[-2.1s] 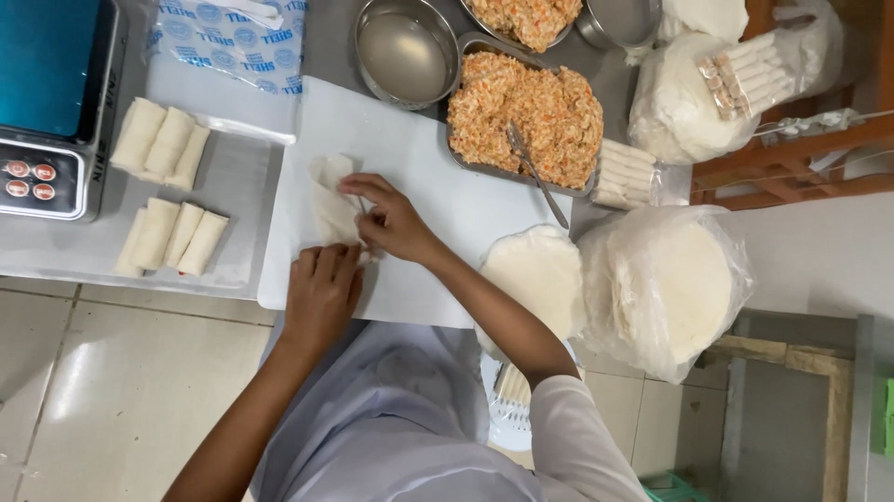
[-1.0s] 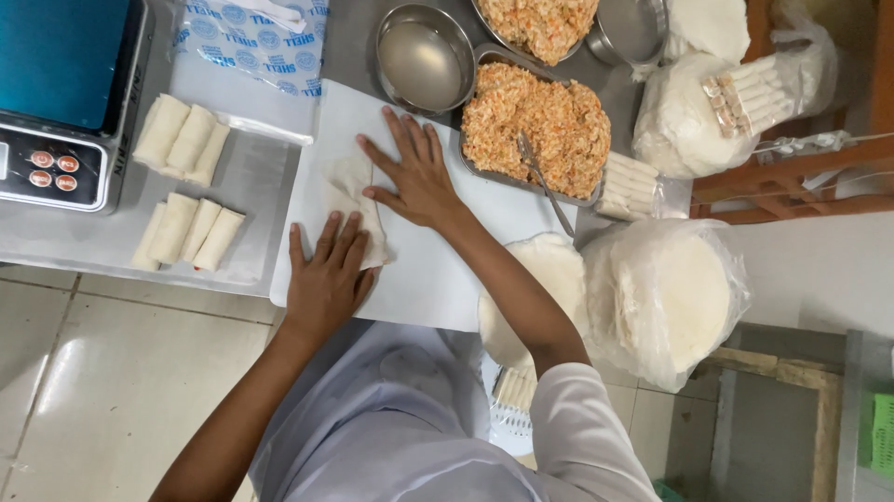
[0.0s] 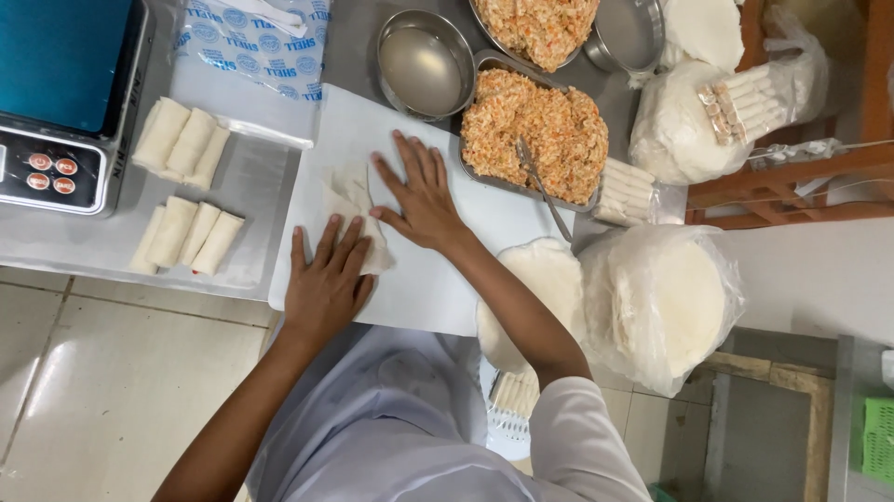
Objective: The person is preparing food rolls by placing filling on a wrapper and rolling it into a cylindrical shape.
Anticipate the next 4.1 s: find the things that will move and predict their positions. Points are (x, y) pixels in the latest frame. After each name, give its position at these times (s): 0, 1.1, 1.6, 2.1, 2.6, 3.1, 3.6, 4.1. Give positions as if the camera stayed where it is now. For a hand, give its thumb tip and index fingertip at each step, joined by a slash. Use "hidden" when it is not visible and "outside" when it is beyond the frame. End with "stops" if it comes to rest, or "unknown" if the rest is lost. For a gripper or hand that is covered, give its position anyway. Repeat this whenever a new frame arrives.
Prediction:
white spring roll: (358, 220) (361, 236) (353, 221) (356, 219) (353, 208) (348, 193) (345, 191) (347, 185)
left hand: (373, 274)/(366, 241) (369, 274)/(370, 247) (371, 272)/(367, 255) (352, 272)/(352, 249) (358, 256)/(361, 246) (334, 216)/(336, 221) (326, 207)/(323, 215) (338, 212)/(342, 200)
right hand: (366, 212)/(372, 155) (343, 244)/(325, 198) (333, 216)/(317, 171) (379, 265)/(370, 252) (368, 257)/(364, 251) (367, 237)/(359, 231) (361, 205)/(357, 205) (363, 208)/(351, 193)

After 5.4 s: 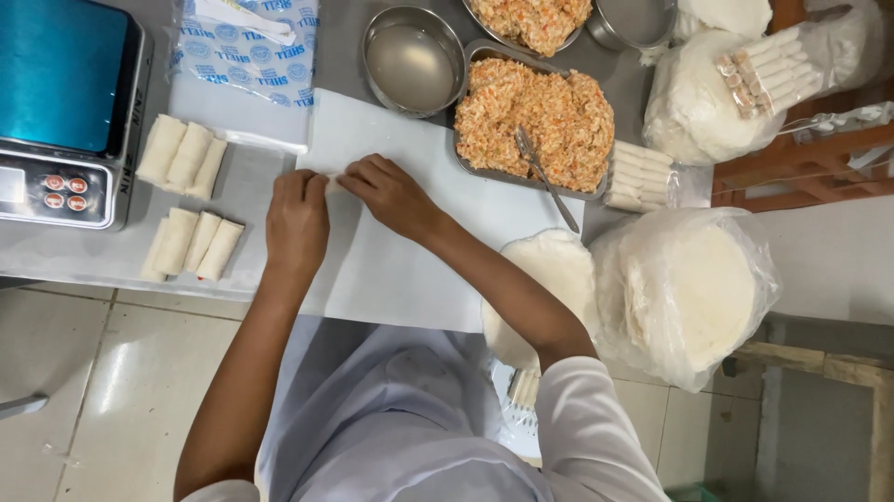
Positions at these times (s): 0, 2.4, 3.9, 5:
white spring roll: (332, 181) (259, 245) hidden hidden
left hand: (318, 185)/(321, 186) (277, 253)/(199, 219) unknown

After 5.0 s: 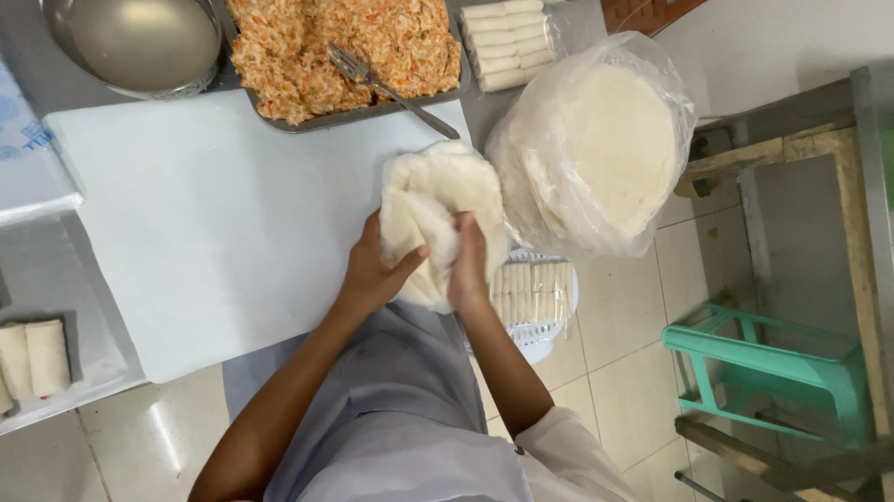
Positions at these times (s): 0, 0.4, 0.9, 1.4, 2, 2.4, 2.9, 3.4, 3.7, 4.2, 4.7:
thin wrapper for a filled roll: (440, 223) (506, 218) (574, 211) (467, 195) (414, 215) (404, 223) (411, 216) (400, 223) (404, 222) (387, 239) (390, 255)
left hand: (420, 245)/(392, 205) (398, 227)/(376, 201) (474, 266)/(454, 214) (413, 257)/(416, 241) (386, 281)/(376, 265) (372, 269)/(370, 256) (378, 263)/(378, 245) (369, 270)/(373, 252) (367, 274)/(378, 247) (372, 251)/(365, 235) (352, 237)/(358, 235)
right hand: (458, 219)/(450, 224) (549, 202)/(556, 200) (668, 204)/(648, 183) (470, 269)/(481, 230) (380, 286)/(382, 279) (393, 266)/(406, 254) (387, 268)/(390, 233) (396, 249)/(397, 251) (378, 261)/(389, 241) (395, 228)/(388, 225) (409, 222)/(406, 211)

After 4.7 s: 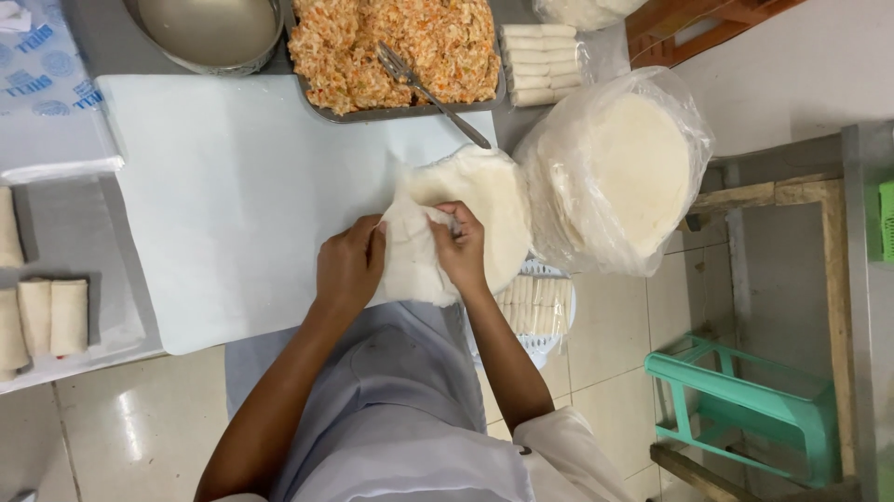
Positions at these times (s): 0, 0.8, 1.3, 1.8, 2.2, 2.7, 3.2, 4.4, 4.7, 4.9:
thin wrapper for a filled roll: (416, 248) (419, 247) (537, 236) (608, 247) (442, 254) (427, 262) (298, 191) (216, 238) stops
thin round wrapper: hidden (382, 233) (358, 244) (473, 228) (457, 211) stops
left hand: (381, 227)/(385, 226) (380, 219)/(381, 231) (304, 196)/(329, 193) (457, 225)/(412, 180) (386, 232)/(414, 206) (397, 270)/(395, 204) (303, 225)/(310, 182) (221, 284)/(208, 264) (261, 238)/(195, 188) (279, 236)/(202, 186)
right hand: (435, 218)/(433, 208) (442, 214)/(441, 217) (614, 210)/(588, 198) (670, 229)/(645, 192) (507, 229)/(492, 197) (445, 236)/(427, 224) (346, 242)/(355, 194) (223, 96)/(218, 50) (204, 107)/(190, 27) (219, 226)/(198, 168)

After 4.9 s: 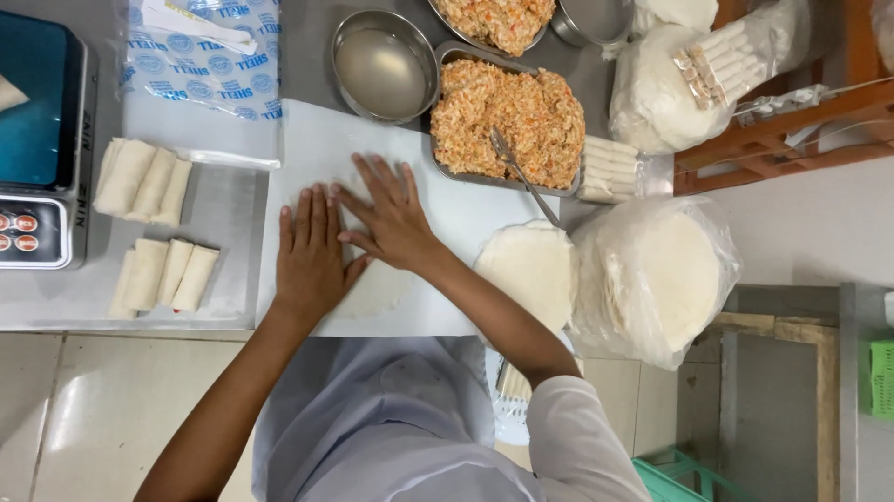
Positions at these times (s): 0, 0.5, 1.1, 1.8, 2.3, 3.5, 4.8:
metal fork: (522, 176) (514, 161) (559, 118) (532, 127) (522, 146) (402, 285) (541, 169)
left hand: (375, 256)/(332, 200) (375, 258)/(336, 202) (370, 252)/(338, 203) (369, 250)/(341, 204) (369, 251)/(342, 205) (354, 314)/(344, 274) (323, 303)/(319, 310)
right hand: (336, 236)/(336, 186) (507, 187)/(517, 182) (561, 129)/(572, 141) (526, 130)/(541, 145) (516, 148)/(533, 162) (411, 284)/(431, 293) (548, 174)/(558, 189)

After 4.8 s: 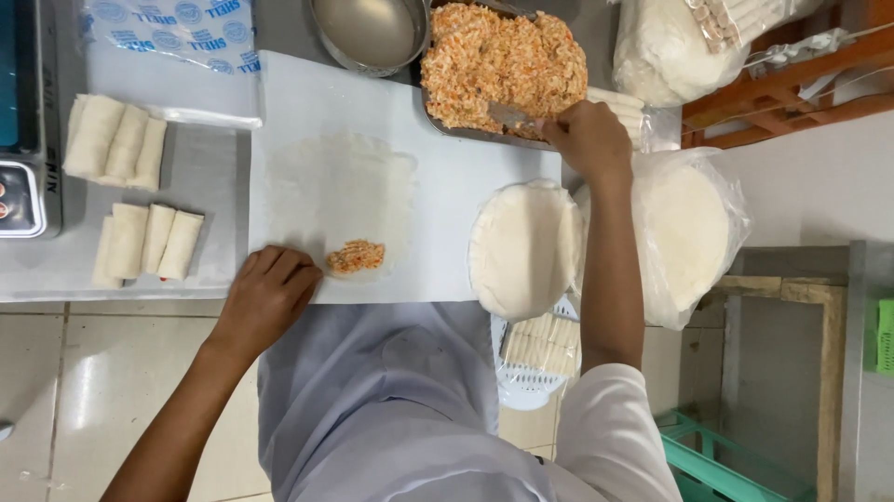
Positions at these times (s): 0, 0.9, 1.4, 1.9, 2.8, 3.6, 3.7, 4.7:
thin wrapper for a filled roll: (341, 209) (341, 209) (341, 209) (341, 209) (358, 195) (350, 193) (354, 195) (357, 178)
metal fork: (538, 124) (517, 133) (427, 239) (506, 134) (513, 123) stops
left hand: (314, 272)/(310, 279) (316, 274)/(317, 275) (318, 277)/(315, 277) (317, 270)/(316, 273) (310, 242)/(316, 221) (319, 247)/(323, 223) (319, 249)/(323, 225) (357, 239)/(355, 219)
right hand: (546, 129)/(557, 146) (526, 143)/(536, 167) (440, 240)/(463, 250) (506, 150)/(519, 166) (390, 238)/(379, 220) (409, 234)/(400, 224) (401, 229)/(392, 223) (370, 225)/(358, 199)

